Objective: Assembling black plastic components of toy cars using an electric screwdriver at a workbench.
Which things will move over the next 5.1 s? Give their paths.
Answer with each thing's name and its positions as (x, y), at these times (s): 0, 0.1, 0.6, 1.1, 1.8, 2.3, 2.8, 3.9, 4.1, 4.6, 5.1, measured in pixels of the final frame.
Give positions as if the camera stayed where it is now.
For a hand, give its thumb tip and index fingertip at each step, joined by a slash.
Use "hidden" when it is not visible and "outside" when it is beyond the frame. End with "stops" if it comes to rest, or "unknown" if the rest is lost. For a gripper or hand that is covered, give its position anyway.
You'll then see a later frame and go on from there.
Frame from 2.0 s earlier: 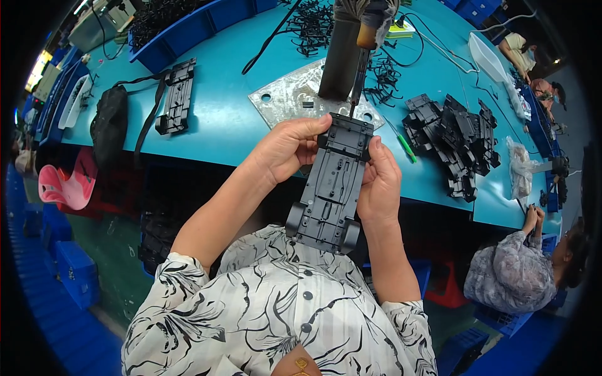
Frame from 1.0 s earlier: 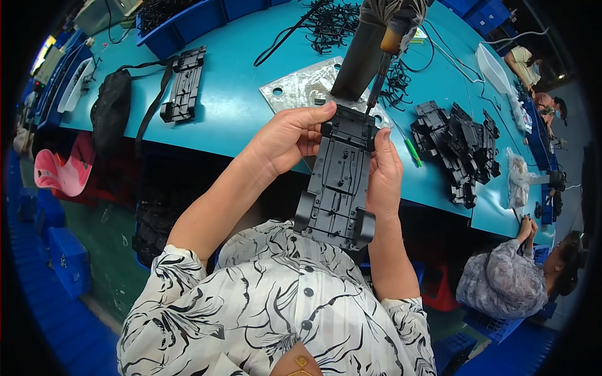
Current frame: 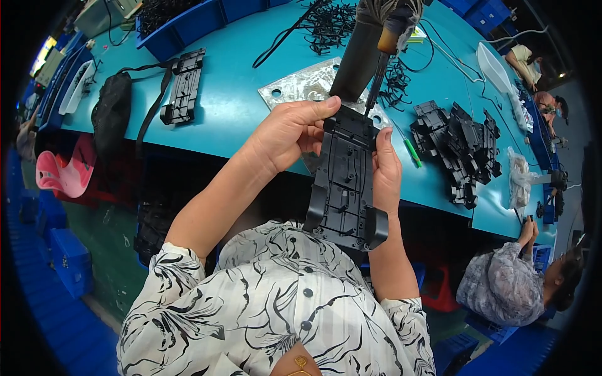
black plastic toy car chassis: (346, 179) (347, 179) (341, 179) (339, 177) (329, 184) (320, 197) (229, 130) (180, 82) stops
black plastic toy car chassis: hidden hidden hidden hidden hidden hidden hidden (488, 136) (502, 128) (483, 149) (386, 191)
left hand: (333, 95)/(334, 116) (336, 96)/(335, 117) (332, 102)/(334, 118) (328, 97)/(331, 114) (323, 124)/(325, 131) (318, 156)/(314, 161) (221, 86)/(220, 86) (274, 202)/(272, 197) (279, 211)/(276, 205) (277, 215)/(266, 210) (308, 184)/(310, 153)
right hand: (388, 129)/(354, 134) (386, 130)/(357, 135) (385, 133)/(361, 135) (385, 129)/(363, 132) (371, 143)/(355, 142) (346, 163)/(345, 169) (339, 165)/(330, 156) (484, 145)/(495, 147) (498, 143)/(506, 146) (513, 183)/(496, 173) (455, 186)/(414, 199)

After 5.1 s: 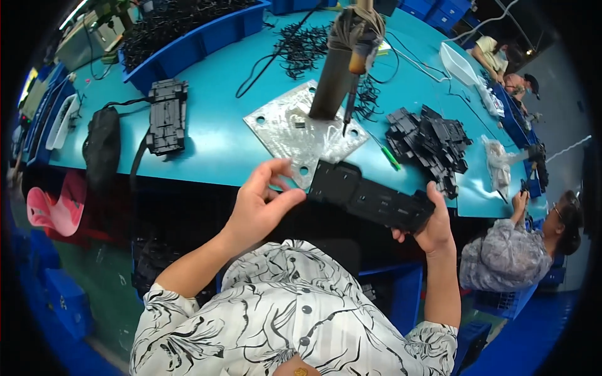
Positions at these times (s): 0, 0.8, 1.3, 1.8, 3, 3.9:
black plastic toy car chassis: (370, 197) (264, 193) (246, 175) (252, 175) (268, 172) (246, 171)
small thin black plastic part: hidden hidden (379, 120) (364, 166) (266, 201) hidden
left hand: (299, 202)/(297, 174) (233, 217)/(237, 203) (226, 203)/(231, 193) (235, 200)/(239, 194) (257, 199)/(260, 195) (243, 208)/(239, 198)
right hand: (432, 181)/(397, 200) (367, 128)/(371, 116) (388, 109)/(388, 105) (379, 170)/(380, 162) (284, 210)/(271, 203) (267, 208)/(269, 208)

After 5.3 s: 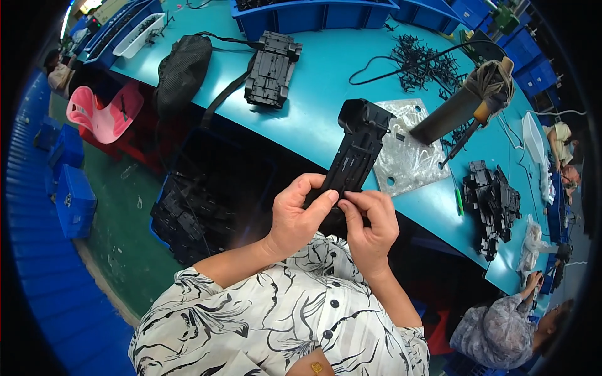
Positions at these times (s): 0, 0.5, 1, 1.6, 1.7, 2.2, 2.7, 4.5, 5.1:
black plastic toy car chassis: (352, 158) (382, 195) (392, 225) (416, 220) (419, 220) (431, 209) (439, 192) (445, 185) (444, 184)
left hand: (332, 195)/(333, 190) (349, 224)/(356, 207) (362, 222)/(378, 213) (385, 201)/(384, 203) (391, 194)/(388, 200) (405, 177)/(404, 184) (415, 159)/(413, 168) (425, 150)/(420, 158) (423, 147)/(420, 158)
right hand: (347, 203)/(354, 194) (358, 215)/(361, 199) (393, 234)/(390, 209) (416, 231)/(414, 215) (419, 230)/(416, 215) (429, 219)/(430, 202) (439, 201)/(438, 190) (449, 193)/(444, 186) (448, 192)/(444, 185)

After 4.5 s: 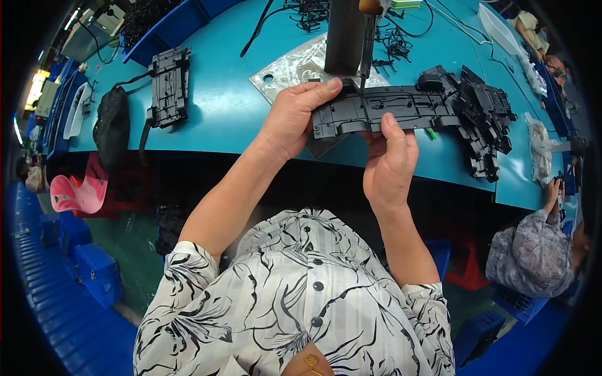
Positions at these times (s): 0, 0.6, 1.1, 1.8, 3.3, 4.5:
black plastic toy car chassis: (384, 109) (382, 109) (382, 110) (383, 111) (376, 98) (375, 96)
right hand: (391, 117)/(383, 111) (386, 117)/(381, 110) (385, 117)/(379, 111) (386, 120)/(381, 113) (390, 107)/(366, 109) (387, 103)/(361, 105)

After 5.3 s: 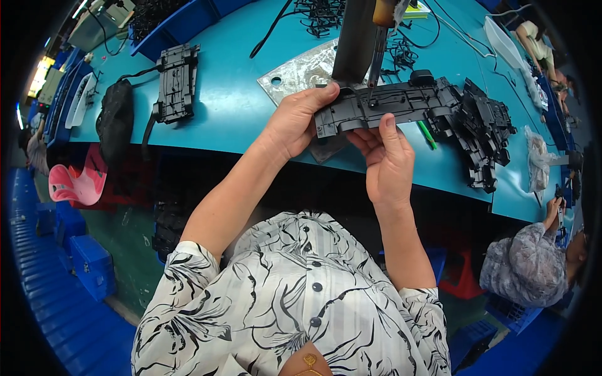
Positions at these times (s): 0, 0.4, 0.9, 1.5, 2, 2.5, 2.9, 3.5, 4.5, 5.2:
black plastic toy car chassis: (382, 106) (383, 106) (384, 95) (382, 93) (382, 93) (380, 93) (380, 92) (380, 93) (414, 158) (340, 181)
left hand: (332, 83)/(344, 93) (333, 82)/(343, 91) (337, 72)/(346, 83) (337, 69)/(348, 80) (337, 68)/(347, 80) (337, 70)/(348, 81) (337, 70)/(347, 82) (337, 71)/(347, 83) (366, 143)/(368, 131) (340, 137)/(347, 122)
right hand: (392, 115)/(371, 116) (391, 118)/(368, 119) (392, 107)/(367, 110) (390, 104)/(366, 107) (390, 103)/(367, 107) (388, 104)/(367, 106) (387, 103)/(366, 106) (387, 103)/(367, 107) (395, 163)/(395, 161) (381, 169)/(377, 155)

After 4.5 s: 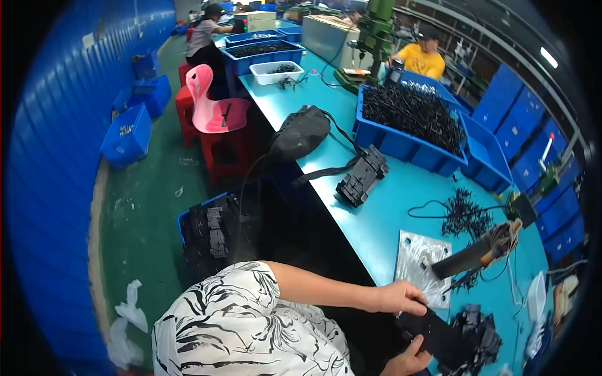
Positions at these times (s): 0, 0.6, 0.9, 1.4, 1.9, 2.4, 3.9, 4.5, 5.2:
black plastic toy car chassis: (435, 336) (389, 320) (384, 324) (367, 336) (366, 340) (373, 333) (393, 326) (404, 319) (404, 319)
left hand: (422, 311)/(424, 306) (416, 299)/(422, 293) (398, 317)/(408, 307) (386, 316)/(388, 317) (385, 321)/(387, 321) (391, 314)/(392, 313) (420, 295)/(418, 298) (436, 287)/(436, 292) (438, 285)/(436, 292)
right hand: (422, 333)/(421, 332) (413, 330)/(419, 321) (413, 325)/(417, 318) (396, 332)/(396, 331) (395, 336)/(395, 340) (391, 334)/(405, 333) (427, 324)/(426, 315) (441, 320)/(437, 313) (443, 319)/(438, 312)

